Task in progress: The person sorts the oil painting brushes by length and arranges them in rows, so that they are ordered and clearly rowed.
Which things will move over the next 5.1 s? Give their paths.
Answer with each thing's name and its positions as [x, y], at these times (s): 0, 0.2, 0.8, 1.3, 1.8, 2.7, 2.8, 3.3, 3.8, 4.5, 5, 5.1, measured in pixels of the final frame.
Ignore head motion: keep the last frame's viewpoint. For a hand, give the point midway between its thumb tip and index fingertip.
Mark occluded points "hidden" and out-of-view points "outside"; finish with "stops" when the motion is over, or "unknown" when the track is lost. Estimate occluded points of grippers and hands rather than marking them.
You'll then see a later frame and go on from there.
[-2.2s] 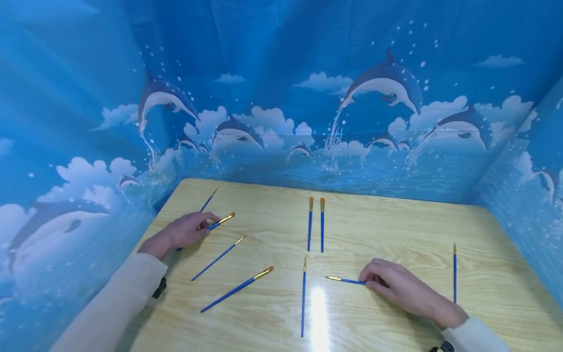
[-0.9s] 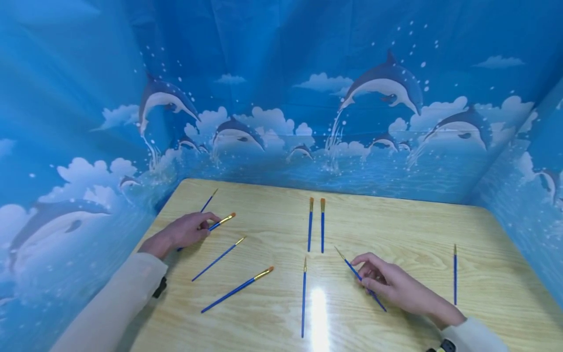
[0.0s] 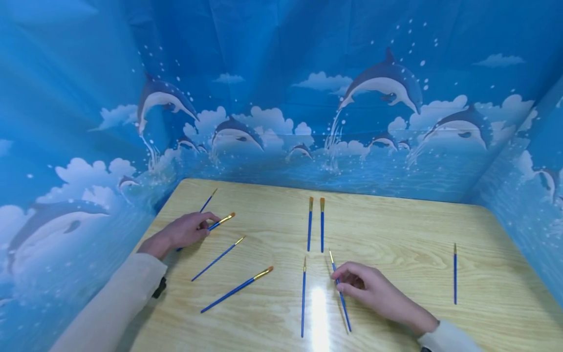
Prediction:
thin blue paintbrush: [340, 290] [333, 296] [318, 298] [313, 297] stops
right hand: [333, 283] [325, 287] [313, 292] [309, 295] [307, 298] [309, 295] [311, 292] [355, 268] [408, 254] [455, 261] [452, 265] [452, 265]

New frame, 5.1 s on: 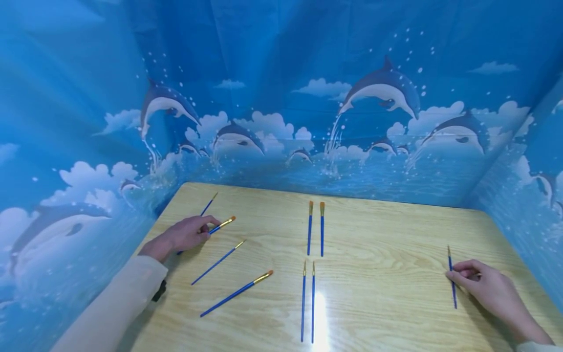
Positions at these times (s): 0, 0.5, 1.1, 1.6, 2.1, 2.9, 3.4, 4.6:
thin blue paintbrush: [452, 278] [442, 267] [437, 268] [437, 269] [433, 261] [414, 269] [383, 282] [327, 302]
right hand: [451, 268] [443, 266] [435, 265] [436, 267] [431, 259] [407, 259] [380, 271] [322, 292]

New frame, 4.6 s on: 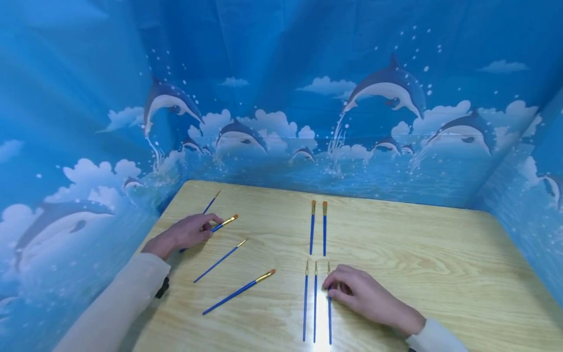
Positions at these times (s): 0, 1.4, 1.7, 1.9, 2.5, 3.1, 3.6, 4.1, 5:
wide blue paintbrush: [210, 233] [211, 231] [213, 231] [212, 231] [213, 231] [215, 232] [225, 224] [256, 222] [302, 225]
left hand: [217, 229] [214, 231] [215, 232] [215, 232] [214, 233] [214, 234] [232, 220] [262, 217] [306, 225]

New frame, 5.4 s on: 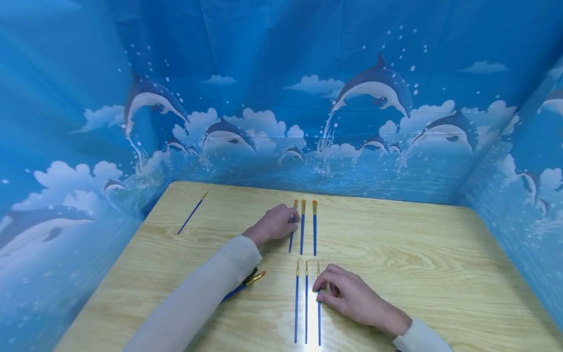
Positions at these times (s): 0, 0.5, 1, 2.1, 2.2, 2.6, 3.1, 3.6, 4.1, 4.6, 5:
wide blue paintbrush: [230, 295] [230, 295] [230, 295] [230, 295] [230, 295] [230, 295] [229, 295] [230, 287] [231, 285] [237, 281] [243, 266]
left hand: [298, 224] [299, 224] [299, 224] [252, 245] [251, 249] [246, 272] [246, 287] [243, 287] [243, 286] [250, 278] [255, 262]

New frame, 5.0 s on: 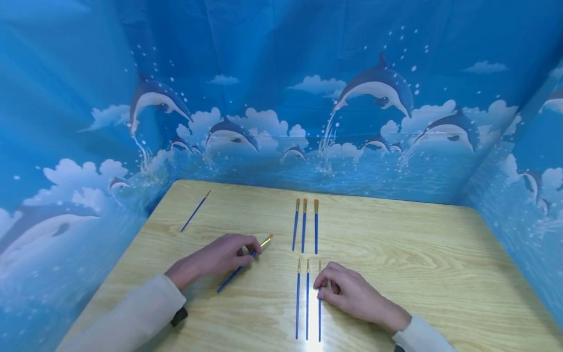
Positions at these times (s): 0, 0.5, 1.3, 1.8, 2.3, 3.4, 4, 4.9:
wide blue paintbrush: [245, 263] [271, 233] [285, 222] stops
left hand: [257, 259] [279, 228] [289, 215] [289, 215] [288, 214] [266, 223] [251, 232] [224, 252]

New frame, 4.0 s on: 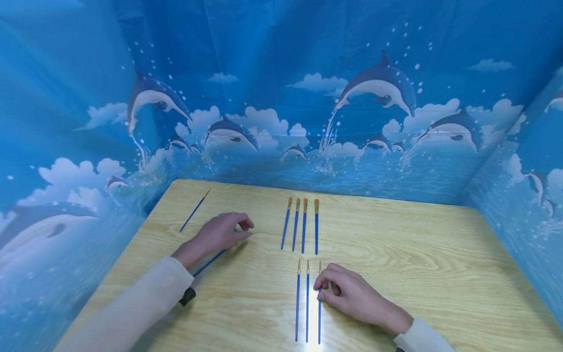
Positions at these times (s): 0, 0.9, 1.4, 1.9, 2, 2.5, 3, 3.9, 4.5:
thin blue paintbrush: [211, 261] [211, 261] [210, 260] [211, 259] [211, 258] [211, 257] [212, 259] [214, 254] [243, 282]
left hand: [250, 232] [223, 253] [220, 257] [220, 259] [220, 259] [220, 260] [219, 261] [224, 252] [253, 273]

